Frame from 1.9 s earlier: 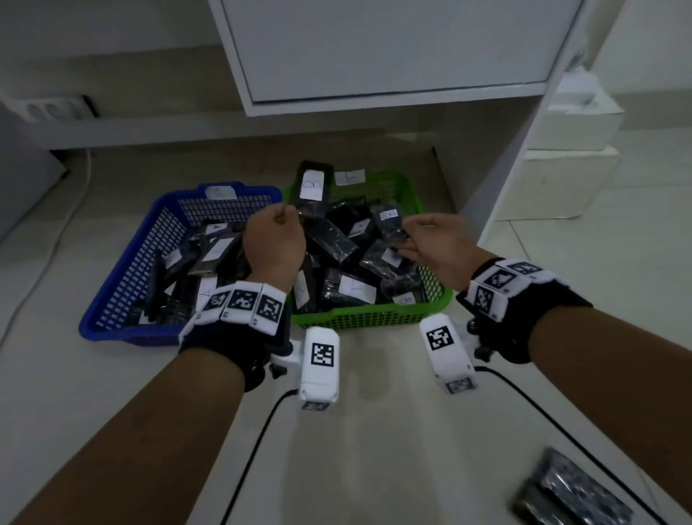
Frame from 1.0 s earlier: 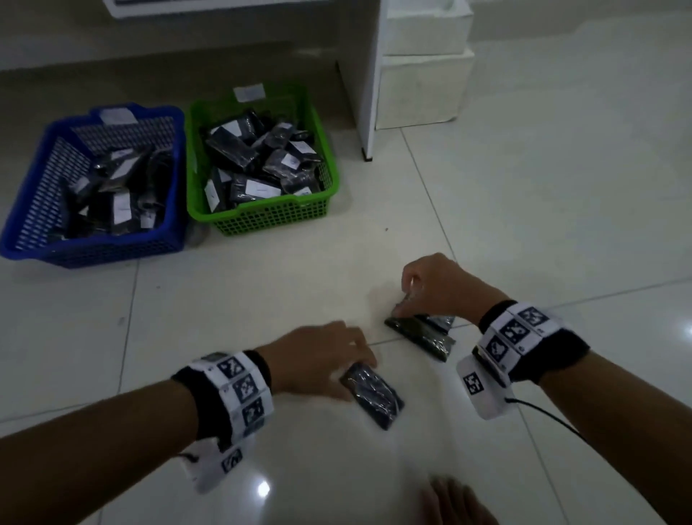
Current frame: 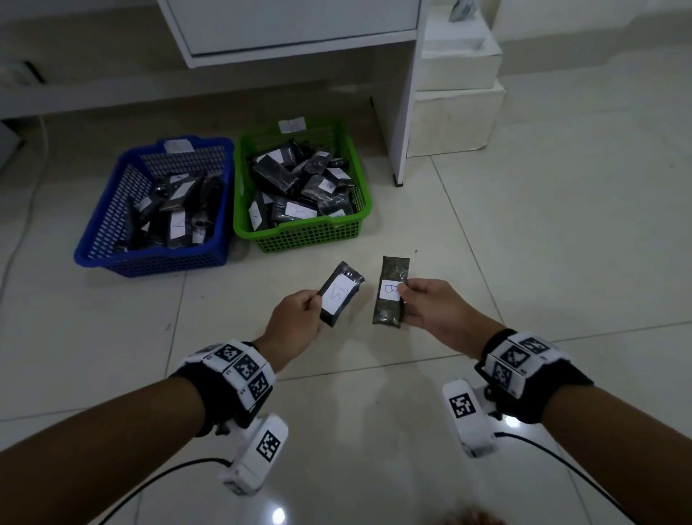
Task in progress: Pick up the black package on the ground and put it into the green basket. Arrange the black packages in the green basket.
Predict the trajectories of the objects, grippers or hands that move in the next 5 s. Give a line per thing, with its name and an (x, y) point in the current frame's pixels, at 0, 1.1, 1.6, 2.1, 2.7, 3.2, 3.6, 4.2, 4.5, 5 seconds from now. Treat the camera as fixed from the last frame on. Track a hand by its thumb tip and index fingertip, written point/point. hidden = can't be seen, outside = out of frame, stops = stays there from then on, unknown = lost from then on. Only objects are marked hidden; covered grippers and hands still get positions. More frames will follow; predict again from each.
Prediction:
green plastic basket: (302, 186) (302, 186) (301, 181) (304, 181) (304, 189) (311, 246) (324, 306) (292, 312) stops
black package labelled B: (339, 292) (277, 157) (277, 157) (277, 157) (277, 157) (277, 157) (277, 157) (303, 274) (304, 291) (309, 307)
long olive-black package labelled B: (391, 290) (299, 150) (316, 312) stops
short shiny black package labelled B: (463, 334) (463, 334) (469, 338) (457, 325) (407, 252) (387, 261) (364, 277) (321, 262) (318, 269) (308, 271)
left hand: (313, 298)/(330, 301) (262, 156)/(258, 130) (328, 240)/(330, 217) (318, 248)/(316, 217) (297, 248)/(322, 227) (317, 320)/(344, 304) (358, 407)/(381, 390) (291, 283)/(296, 254) (292, 297)/(294, 275) (295, 313)/(300, 291)
right hand: (399, 287)/(387, 289) (319, 165)/(324, 168) (431, 330)/(443, 304) (438, 299)/(438, 293) (427, 238)/(422, 233) (382, 232)/(379, 221) (360, 252)/(360, 239) (327, 253)/(327, 249) (333, 284)/(332, 277) (342, 274)/(335, 266)

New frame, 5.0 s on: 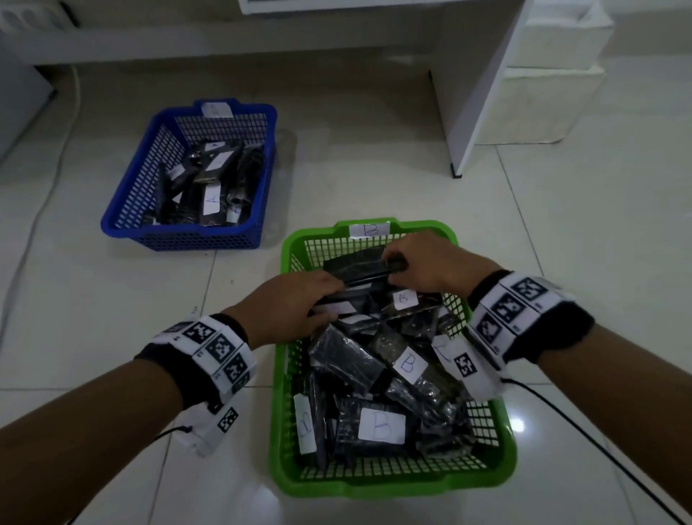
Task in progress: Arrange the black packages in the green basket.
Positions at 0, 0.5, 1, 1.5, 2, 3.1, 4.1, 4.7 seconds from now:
black package labelled B: (344, 303) (346, 302) (358, 301) (323, 284) (342, 231) (349, 296) (360, 284) (360, 285)
flat black package labelled B: (362, 265) (359, 267) (367, 277) (381, 281) (388, 268) (396, 272) (400, 270) (403, 272)
left hand: (337, 315)/(344, 290) (330, 307)/(346, 291) (322, 313)/(348, 302) (325, 295)/(319, 271) (322, 226)/(336, 209) (339, 304)/(342, 297) (352, 287)/(347, 283) (370, 284)/(379, 271)
right hand: (393, 277)/(386, 266) (386, 277)/(366, 255) (394, 280)/(375, 270) (391, 301)/(384, 282) (393, 274)/(395, 268) (409, 267)/(399, 255) (415, 266)/(407, 260) (419, 273)/(412, 257)

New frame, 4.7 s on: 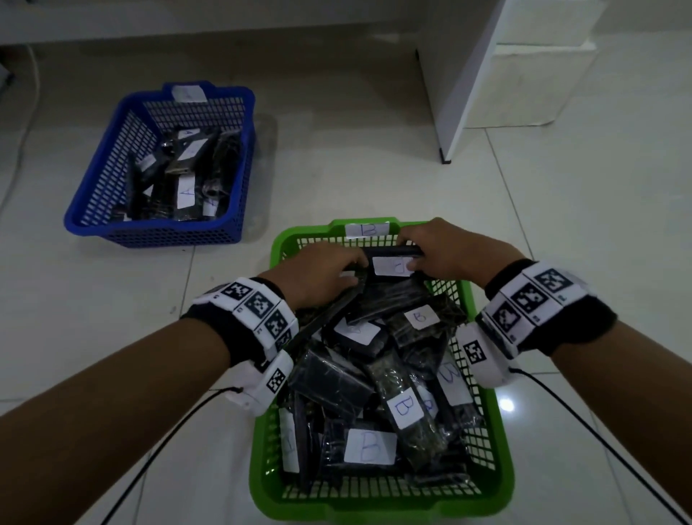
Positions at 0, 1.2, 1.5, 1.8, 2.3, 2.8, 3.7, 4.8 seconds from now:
black package labelled B: (348, 278) hidden hidden hidden hidden (335, 292) (349, 278) (336, 283)
short shiny black package labelled B: (422, 320) (429, 324) (429, 327) (430, 346) (425, 358) stops
flat black package labelled B: (391, 264) (391, 261) (399, 264) (396, 269) (390, 267) (382, 275) (384, 276) (401, 270)
left hand: (357, 278)/(366, 264) (424, 344)/(402, 289) (410, 345)/(406, 298) (413, 345)/(413, 294) (406, 270)/(418, 294) (325, 311)/(347, 282) (324, 274)/(327, 275) (329, 241)/(345, 230)
right hand: (408, 266)/(401, 248) (416, 256)/(399, 242) (419, 250)/(410, 248) (421, 268)/(417, 254) (406, 295)/(386, 274) (392, 288)/(389, 275) (405, 280)/(391, 286) (412, 248)/(410, 250)

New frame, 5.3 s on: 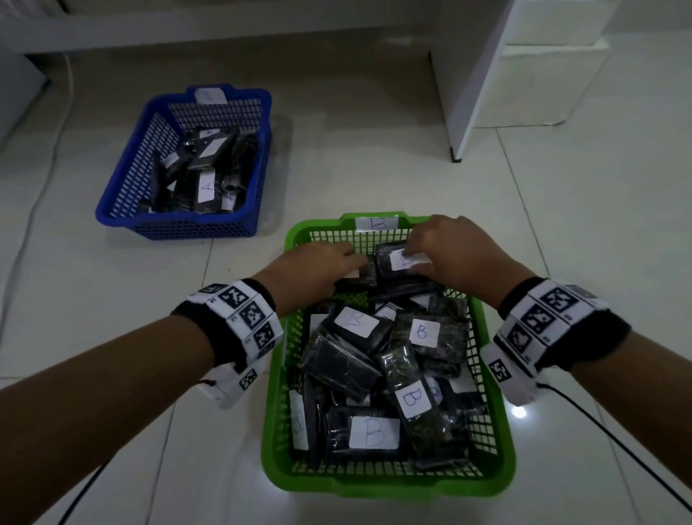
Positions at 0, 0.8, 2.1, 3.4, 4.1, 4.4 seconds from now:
left hand: (331, 281)/(360, 264) (351, 334)/(365, 293) (333, 306)/(335, 279) (340, 292)/(360, 293) (356, 315)/(353, 307) (354, 313)/(349, 302)
right hand: (410, 269)/(407, 256) (409, 281)/(410, 284) (358, 283)/(360, 290) (400, 353)/(400, 323) (404, 358)/(400, 332) (405, 358)/(399, 332)

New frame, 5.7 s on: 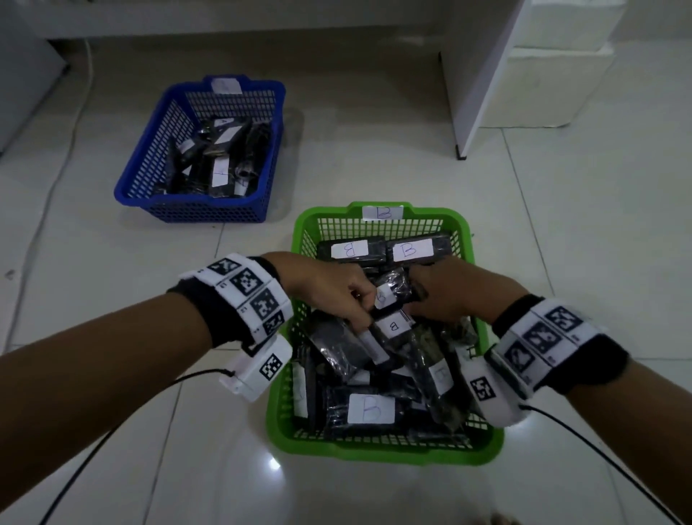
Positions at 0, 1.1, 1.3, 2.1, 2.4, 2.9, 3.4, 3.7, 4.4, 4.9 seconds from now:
grey-black package labelled B: (389, 290) (398, 284) (401, 289) (376, 271) (403, 277) (415, 286) (419, 284) (414, 288) stops
narrow black package with small label: hidden hidden hidden hidden hidden hidden hidden hidden (440, 262) (363, 275)
black package with large B label: hidden hidden hidden hidden hidden hidden hidden hidden (396, 352) (381, 385)
left hand: (364, 337)/(360, 317) (392, 292)/(380, 315) (380, 294)/(382, 267) (367, 270)/(363, 257) (388, 264)/(389, 261) (404, 297)/(428, 274) (414, 300)/(437, 278) (402, 250)/(432, 253) (377, 359)/(397, 328) (367, 398)/(385, 352)
right hand: (404, 307)/(413, 286) (392, 293)/(405, 294) (405, 301)/(403, 287) (410, 346)/(377, 289) (423, 350)/(379, 298) (427, 356)/(376, 298) (433, 363)/(375, 302) (428, 353)/(379, 292) (417, 269)/(419, 239) (359, 284)/(354, 275)

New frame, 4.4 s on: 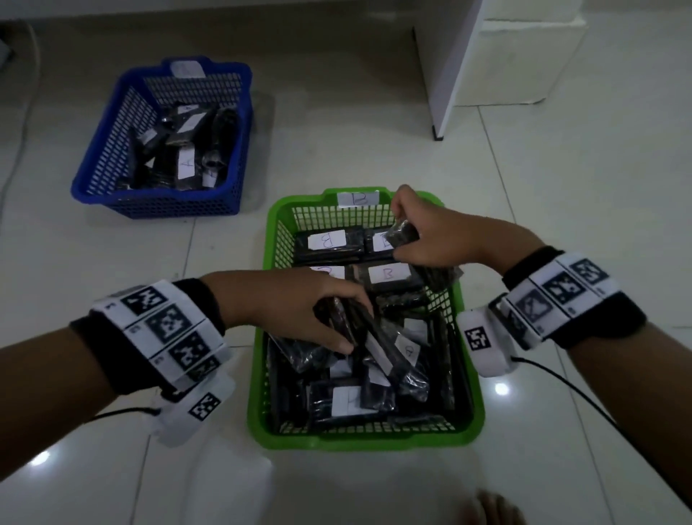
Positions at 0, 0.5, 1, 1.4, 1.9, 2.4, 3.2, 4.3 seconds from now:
black package labelled B: (329, 241) (329, 241) (329, 241) (329, 241) (329, 241) (329, 241) (334, 224) hidden
flat black package labelled B: (382, 241) (382, 241) (382, 241) (382, 241) (382, 241) (382, 241) (395, 229) (386, 236)
narrow black package with small label: (416, 247) (341, 264) (343, 266) (350, 266) (336, 269) (355, 263) (355, 263) (366, 264)
black package with large B label: (373, 341) (359, 376) (362, 377) (380, 380) stops
left hand: (355, 349)/(375, 316) (345, 389)/(363, 342) (359, 355)/(367, 339) (325, 300)/(326, 277) (309, 287)/(311, 273) (329, 297)/(322, 291) (332, 235)/(343, 208) (348, 281)/(361, 256)
right hand: (394, 255)/(394, 224) (337, 274)/(332, 264) (360, 281)/(337, 258) (374, 290)/(363, 266) (346, 275)/(342, 275) (363, 324)/(360, 304) (409, 242)/(406, 227) (413, 248)/(404, 240)

